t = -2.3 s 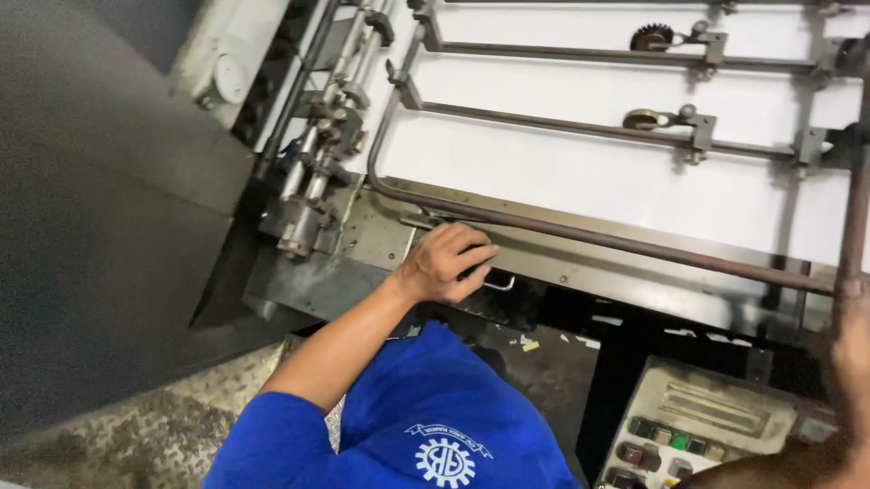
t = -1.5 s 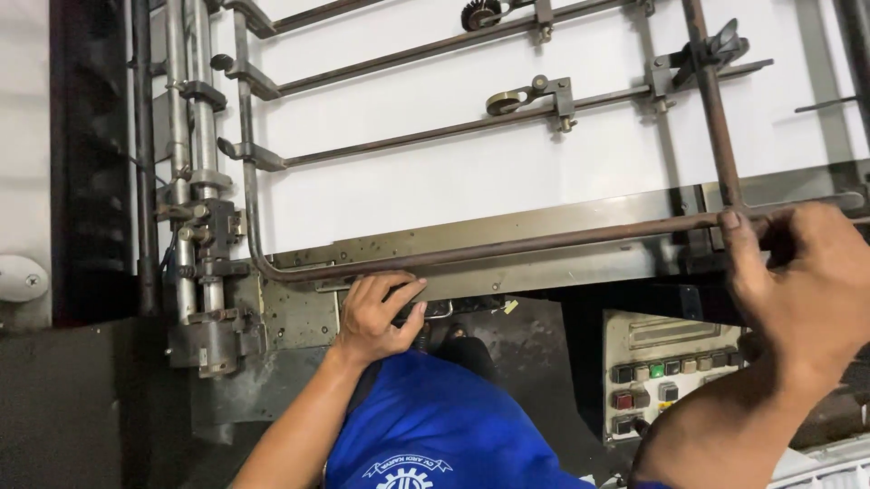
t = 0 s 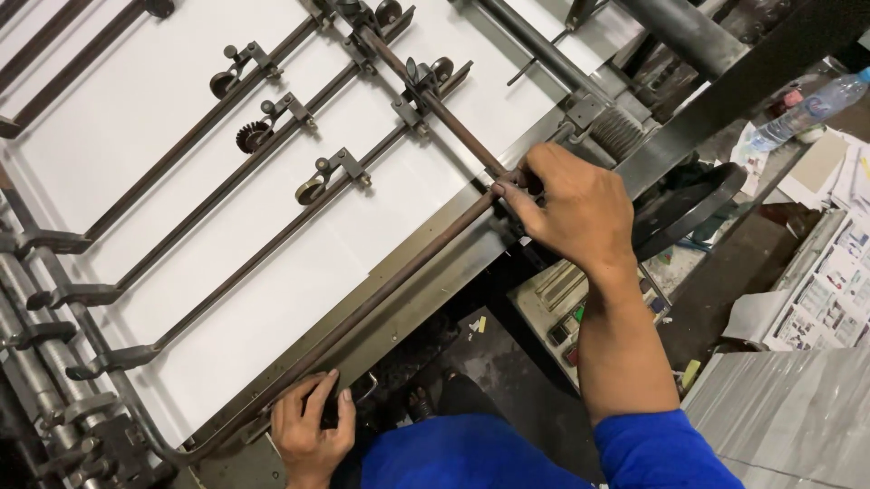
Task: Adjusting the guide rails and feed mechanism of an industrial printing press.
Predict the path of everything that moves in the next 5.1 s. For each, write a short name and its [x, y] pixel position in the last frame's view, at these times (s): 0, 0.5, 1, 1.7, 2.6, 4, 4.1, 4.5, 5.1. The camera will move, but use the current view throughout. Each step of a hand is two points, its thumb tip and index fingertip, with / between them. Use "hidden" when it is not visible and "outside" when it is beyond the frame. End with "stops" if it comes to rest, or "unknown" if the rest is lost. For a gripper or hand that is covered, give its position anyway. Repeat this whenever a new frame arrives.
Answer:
left hand: [342, 391]/[332, 372] [343, 389]/[333, 372] [342, 388]/[333, 369] [340, 388]/[331, 369] [343, 389]/[333, 369] [343, 392]/[333, 374] [343, 389]/[333, 371] [346, 406]/[335, 388] [346, 415]/[334, 396]
right hand: [500, 190]/[534, 177] [502, 193]/[533, 177] [503, 189]/[535, 177] [499, 188]/[533, 177] [503, 193]/[540, 185] [494, 191]/[526, 181] [494, 188]/[528, 179] [520, 194]/[551, 190] [544, 195]/[555, 201]

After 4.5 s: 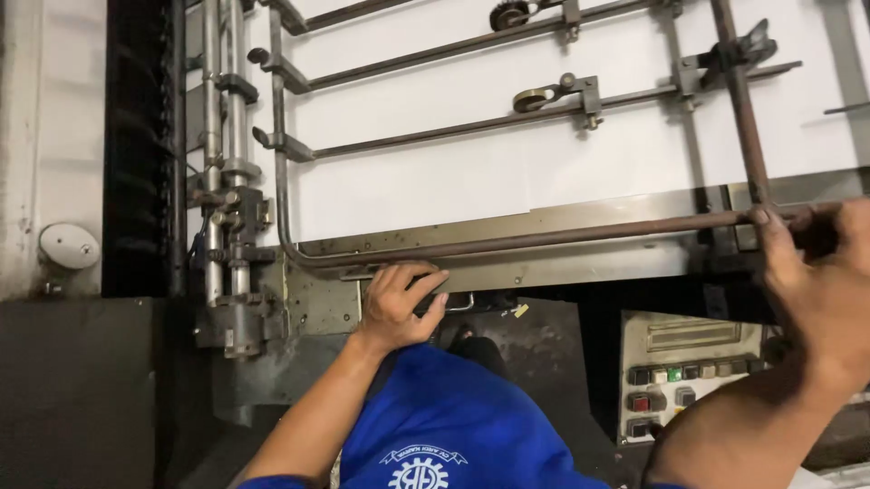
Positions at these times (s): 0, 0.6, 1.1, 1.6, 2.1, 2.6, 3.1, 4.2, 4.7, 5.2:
left hand: [441, 294]/[444, 274] [438, 302]/[441, 280] [437, 293]/[440, 274] [436, 294]/[439, 274] [439, 291]/[441, 271] [444, 289]/[445, 268] [427, 276]/[427, 258] [417, 281]/[421, 261] [429, 280]/[433, 261] [431, 279]/[435, 260]
right hand: [767, 222]/[803, 238] [768, 236]/[763, 249] [767, 221]/[795, 237] [764, 222]/[789, 237] [774, 220]/[805, 237] [773, 221]/[812, 234] [768, 200]/[824, 220] [774, 213]/[818, 226] [781, 212]/[828, 224] [777, 209]/[823, 217]

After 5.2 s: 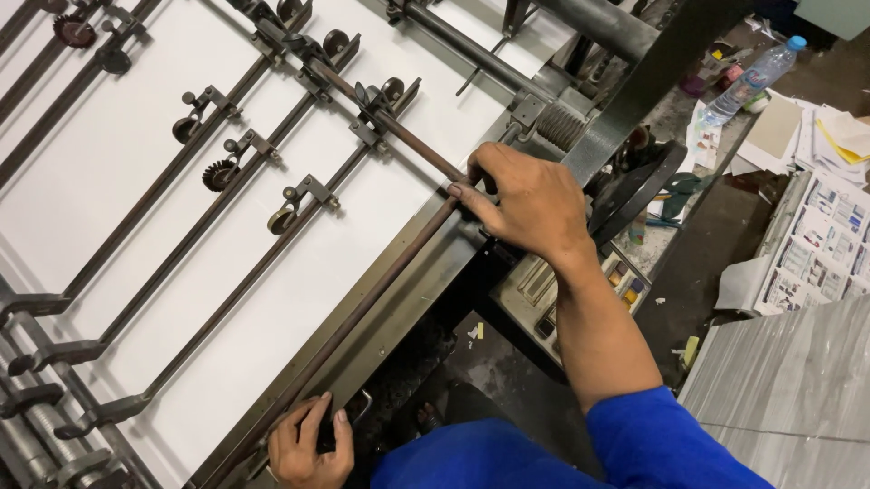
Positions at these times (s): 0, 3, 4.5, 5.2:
left hand: [338, 412]/[326, 396] [383, 422]/[393, 405] [382, 421]/[368, 402] [391, 443]/[378, 422]
right hand: [452, 192]/[480, 174] [422, 218]/[435, 192] [461, 204]/[482, 191] [520, 147]/[525, 153]

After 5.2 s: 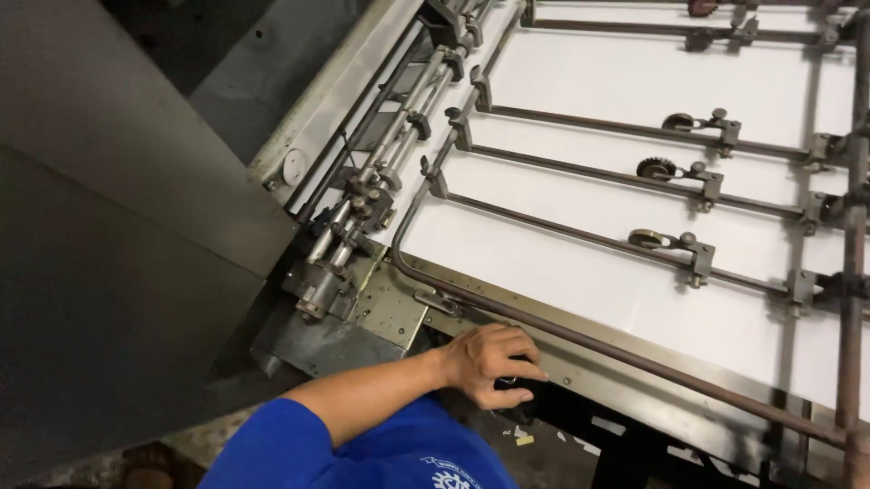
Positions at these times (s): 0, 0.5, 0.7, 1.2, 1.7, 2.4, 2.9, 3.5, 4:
left hand: [526, 397]/[541, 378] [526, 399]/[543, 382] [530, 396]/[546, 380] [546, 352]/[564, 340] [548, 348]/[568, 339] [551, 348]/[572, 341] [546, 342]/[564, 335] [553, 348]/[572, 341] [554, 345]/[573, 340]

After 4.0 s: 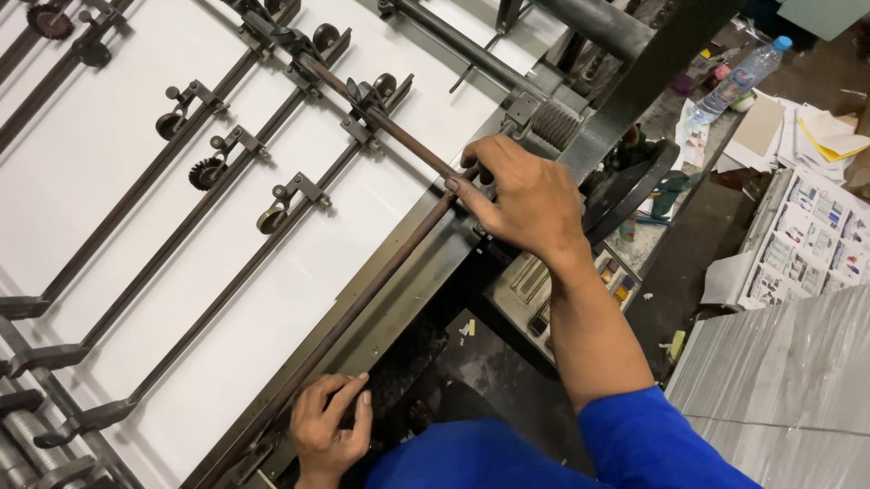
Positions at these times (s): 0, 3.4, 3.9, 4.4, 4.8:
left hand: [363, 392]/[361, 375] [369, 368]/[350, 374] [409, 384]/[396, 373] [391, 374]/[380, 365] [391, 366]/[381, 357]
right hand: [451, 185]/[472, 159] [515, 155]/[507, 147] unknown

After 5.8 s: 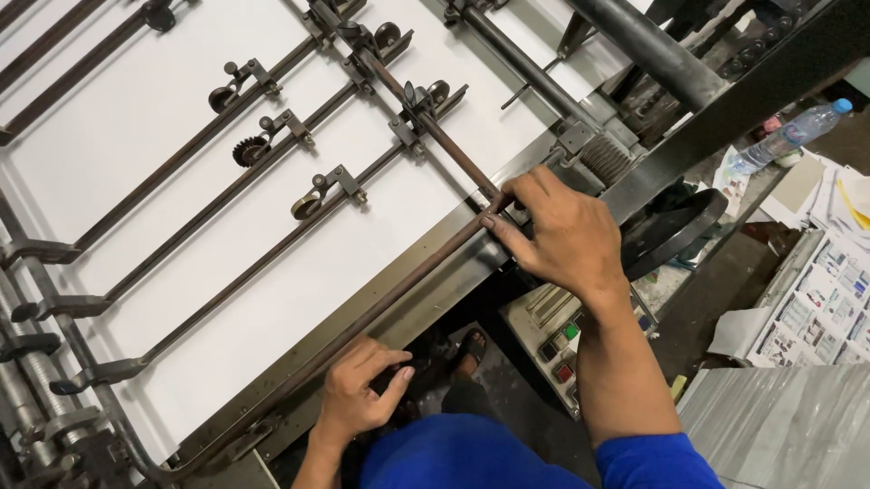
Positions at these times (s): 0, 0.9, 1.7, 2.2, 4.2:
left hand: [407, 370]/[404, 358] [405, 370]/[403, 359] [403, 368]/[400, 357] [405, 374]/[399, 365] [417, 388]/[410, 380]
right hand: [488, 225]/[509, 194] [489, 224]/[513, 196] [485, 221]/[511, 196] [499, 211]/[521, 194] unknown

